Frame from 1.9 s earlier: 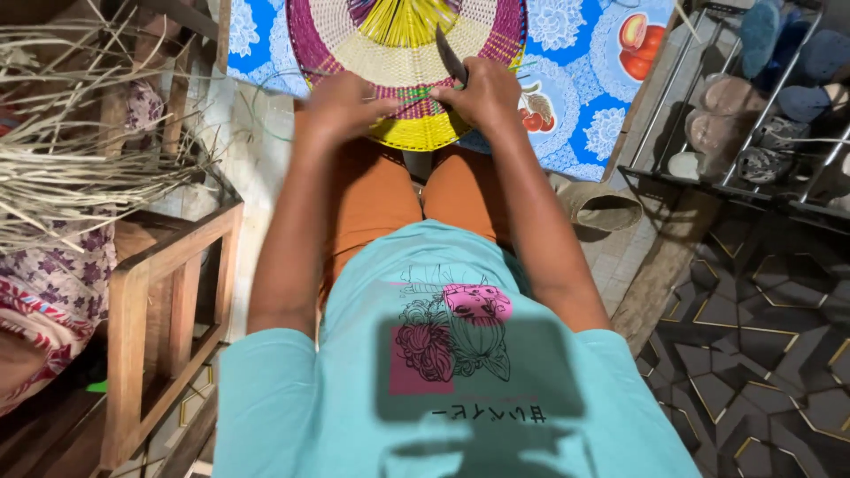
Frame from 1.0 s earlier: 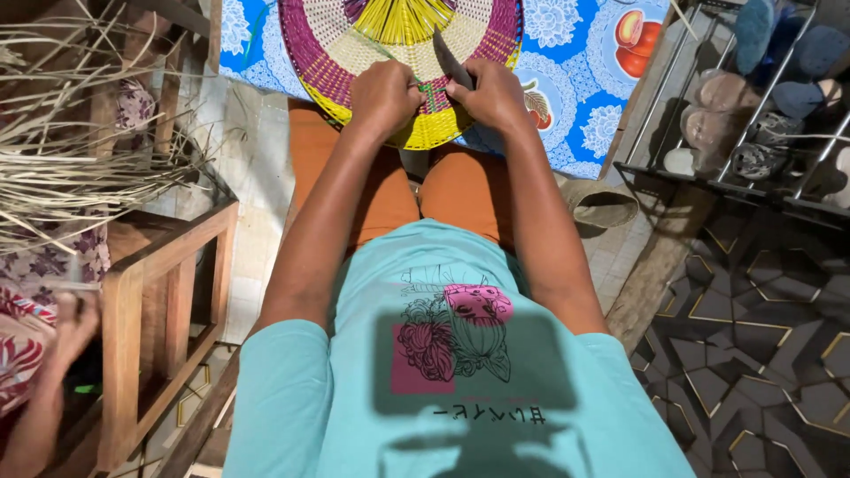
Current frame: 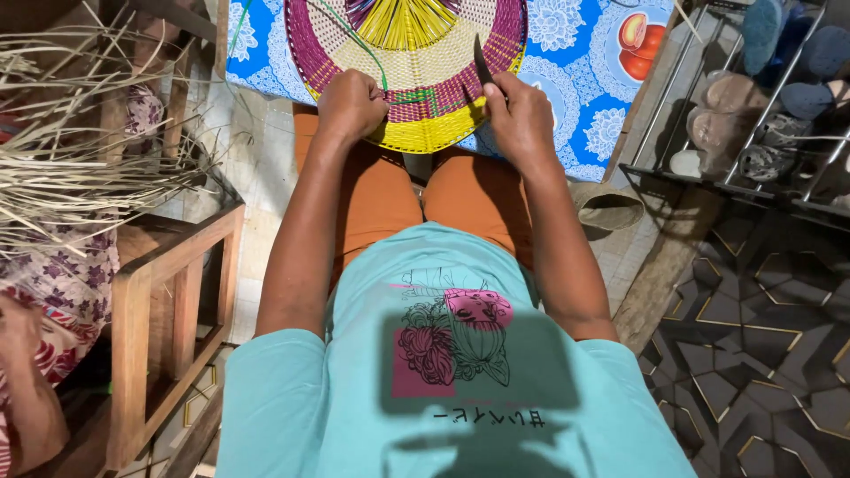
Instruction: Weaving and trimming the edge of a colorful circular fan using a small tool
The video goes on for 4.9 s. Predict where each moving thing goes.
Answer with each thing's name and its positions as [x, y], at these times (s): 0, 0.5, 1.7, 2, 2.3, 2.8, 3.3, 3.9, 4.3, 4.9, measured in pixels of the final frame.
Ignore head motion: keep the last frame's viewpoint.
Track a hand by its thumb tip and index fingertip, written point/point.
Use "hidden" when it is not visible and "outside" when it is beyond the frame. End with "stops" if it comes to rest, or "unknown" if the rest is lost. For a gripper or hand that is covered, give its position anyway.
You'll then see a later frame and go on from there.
round woven colorful fan: [406, 44] [408, 42] [405, 44] [405, 46] [406, 45] [404, 48] [404, 48] [376, 68] [363, 91] [443, 114]
small dark knife: [486, 78] [485, 104] [464, 124] [463, 123] [458, 119] [481, 97] [461, 138] [478, 102] [472, 85] [471, 70]
thin green strip: [369, 54] [370, 51] [393, 50] [393, 50] [395, 49] [409, 74] [366, 151] hidden hidden hidden
left hand: [372, 108]/[363, 109] [370, 106]/[363, 107] [402, 99]/[403, 106] [407, 98]/[402, 106] [412, 97]/[409, 107] [410, 95]/[408, 111] [447, 161]/[446, 185] [343, 158]/[339, 150] [266, 124]/[272, 108] [371, 28]/[377, 23]
right hand: [490, 85]/[486, 102] [489, 108]/[477, 77] [467, 121]/[438, 103] [465, 121]/[439, 105] [460, 123]/[458, 129] [456, 109]/[454, 90] [450, 152]/[475, 157] [456, 117]/[468, 112] [450, 91]/[467, 98] [730, 111]/[726, 104]

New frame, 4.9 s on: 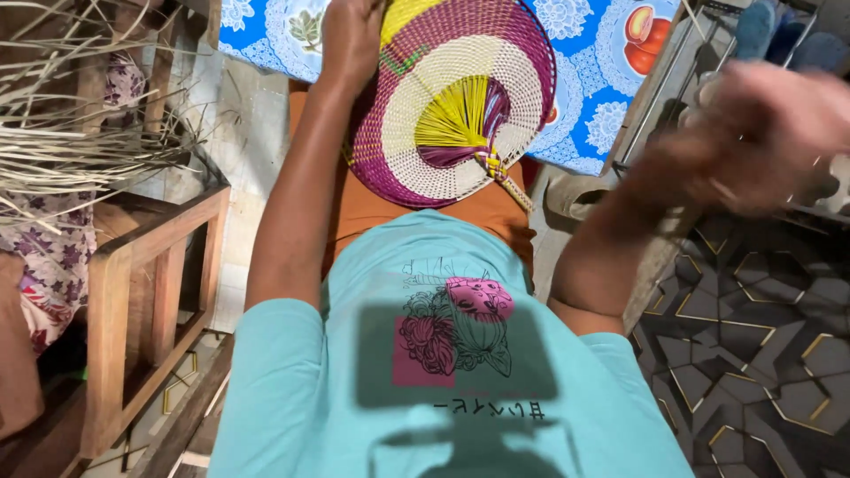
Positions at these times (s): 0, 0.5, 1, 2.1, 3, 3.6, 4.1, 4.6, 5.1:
round woven colorful fan: [449, 97] [445, 92] [452, 69] stops
small dark knife: [482, 52] [481, 39] outside outside outside outside outside outside outside
thin green strip: hidden [409, 56] [444, 26] [446, 24] [432, 24] [431, 2] outside [430, 2] [436, 8]
left hand: [378, 2]/outside [341, 72]/[337, 50] [364, 12]/outside [391, 26]/outside [379, 23]/[378, 33] [377, 21]/[371, 26] [398, 17]/[395, 17] [389, 22]/[399, 10] [385, 27]/[402, 14]
right hand: [756, 100]/[750, 94] [458, 43]/[472, 56] outside outside outside [436, 1]/outside outside outside outside

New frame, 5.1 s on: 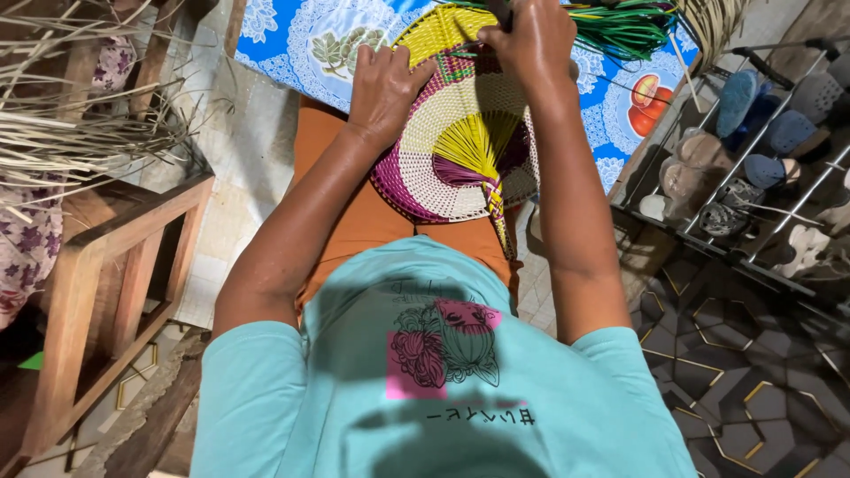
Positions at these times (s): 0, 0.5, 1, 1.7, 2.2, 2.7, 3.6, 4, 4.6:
small dark knife: [501, 12] [460, 29] [476, 26] [481, 28] [476, 33] [487, 31] stops
thin green strip: [461, 54] [455, 54] [448, 53] [419, 71] [408, 79] [313, 93] [387, 76] [394, 20] [398, 27]
left hand: [410, 67]/[429, 59] [421, 75]/[410, 58] [375, 75]/[386, 71] [373, 83]/[373, 87] [374, 85]/[371, 103] [121, 147]/[139, 150] [340, 86]/[340, 92] [431, 59]/[411, 72] [433, 56]/[408, 72]
right hand: [481, 31]/[509, 20] [434, 53]/[463, 46] [464, 60]/[466, 41] [467, 67]/[470, 32] [448, 54]/[468, 17] [459, 63]/[477, 8] [473, 37]/[489, 47] stops

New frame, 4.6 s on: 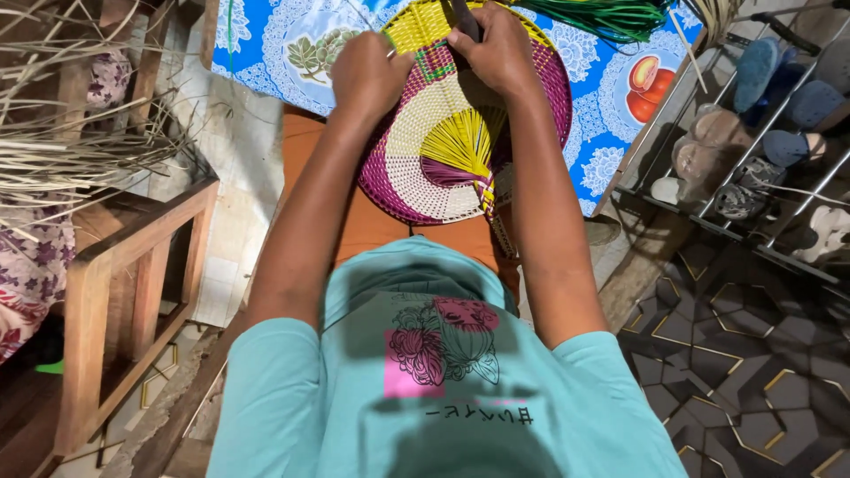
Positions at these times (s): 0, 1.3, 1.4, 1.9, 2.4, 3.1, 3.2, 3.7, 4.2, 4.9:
small dark knife: [467, 24] [490, 47] [492, 61] [469, 70] [465, 66] [457, 74] [457, 78] [444, 66] [511, 13] [506, 6]
thin green strip: [372, 29] [357, 29] [356, 30] [386, 27] [388, 28] [395, 27] [398, 33] [420, 54] [441, 74] [445, 57]
left hand: [412, 56]/[384, 76] [365, 82]/[364, 83] [364, 83]/[363, 82] [395, 71]/[390, 75] [392, 72]/[390, 74] [400, 65]/[400, 78] [400, 68]/[404, 81] [428, 97]/[429, 120] [385, 72]/[403, 59] [394, 74]/[416, 61]
right hand: [448, 32]/[473, 45] [489, 47]/[476, 38] [491, 58]/[460, 38] [455, 64]/[428, 63] [444, 68]/[448, 79] [436, 69]/[439, 78] [433, 68]/[436, 79] [422, 87]/[455, 98] [480, 31]/[508, 31] [478, 26]/[504, 15]

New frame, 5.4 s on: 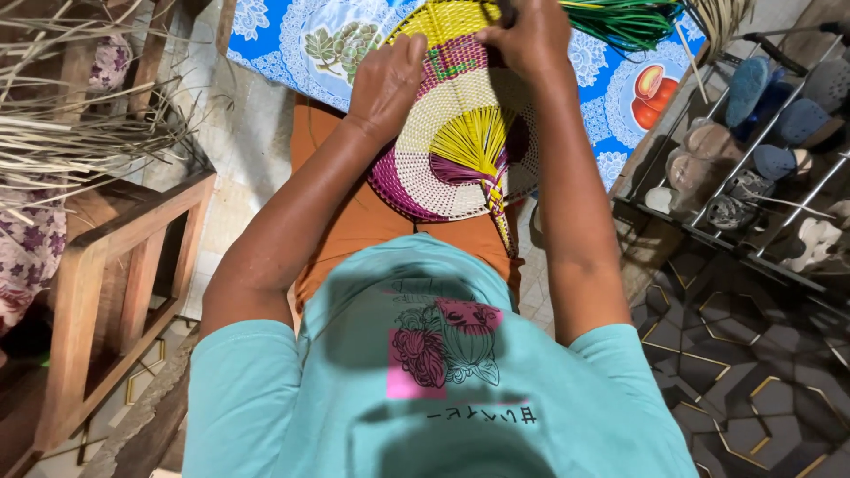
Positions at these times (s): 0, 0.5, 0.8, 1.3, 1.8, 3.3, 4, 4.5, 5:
small dark knife: [506, 13] [478, 25] [488, 44] [492, 23] [499, 14] [469, 32] [470, 29] [472, 39] [474, 30]
thin green strip: [449, 64] [412, 65] [388, 75] [444, 49] [454, 44] [428, 56] [412, 66] [377, 81] [379, 61]
left hand: [410, 57]/[419, 62] [375, 74]/[375, 79] [361, 84]/[348, 92] [424, 57]/[413, 70] [404, 66]/[421, 55] [387, 57]/[399, 65] [384, 77]/[382, 96] [230, 139]/[234, 127] [388, 54]/[369, 63]
right hand: [474, 36]/[500, 26] [466, 33]/[481, 36] [419, 61]/[469, 21] [459, 37]/[483, 47] [483, 25]/[511, 24] [455, 44]/[462, 34] [439, 42]/[476, 24] [464, 50]/[477, 35] [440, 44]/[479, 32]

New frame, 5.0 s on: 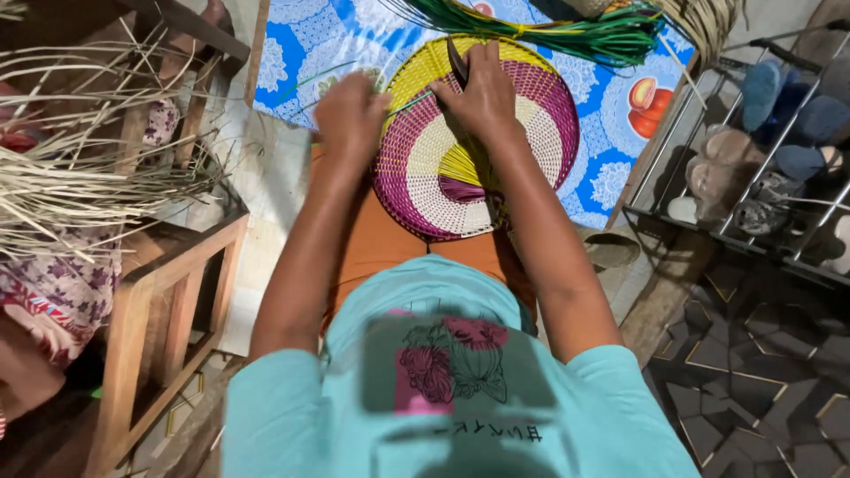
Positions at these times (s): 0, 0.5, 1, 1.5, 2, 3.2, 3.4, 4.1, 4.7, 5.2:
small dark knife: [461, 72] [470, 77] [465, 79] [468, 83] [468, 90] [487, 130] [480, 126] [477, 119] [469, 116] [458, 81]
thin green strip: [379, 106] [406, 63] [364, 132] [383, 68] [367, 81] [368, 81] [368, 79] [388, 72] stops
left hand: [386, 100]/[370, 109] [416, 105]/[412, 114] [386, 144]/[368, 151] [424, 108]/[402, 120] [394, 127]/[384, 138] [388, 134]/[382, 133] [391, 136]/[386, 134] [419, 112]/[409, 123] [423, 109]/[418, 121] [407, 112]/[411, 115]
right hand: [432, 86]/[466, 72] [460, 83]/[472, 86] [436, 89]/[469, 87] [456, 84]/[469, 93] [451, 91]/[470, 99] [478, 118]/[452, 108] [474, 123]/[446, 109] [463, 117]/[452, 122] [452, 112]/[459, 114] [436, 114]/[438, 101]

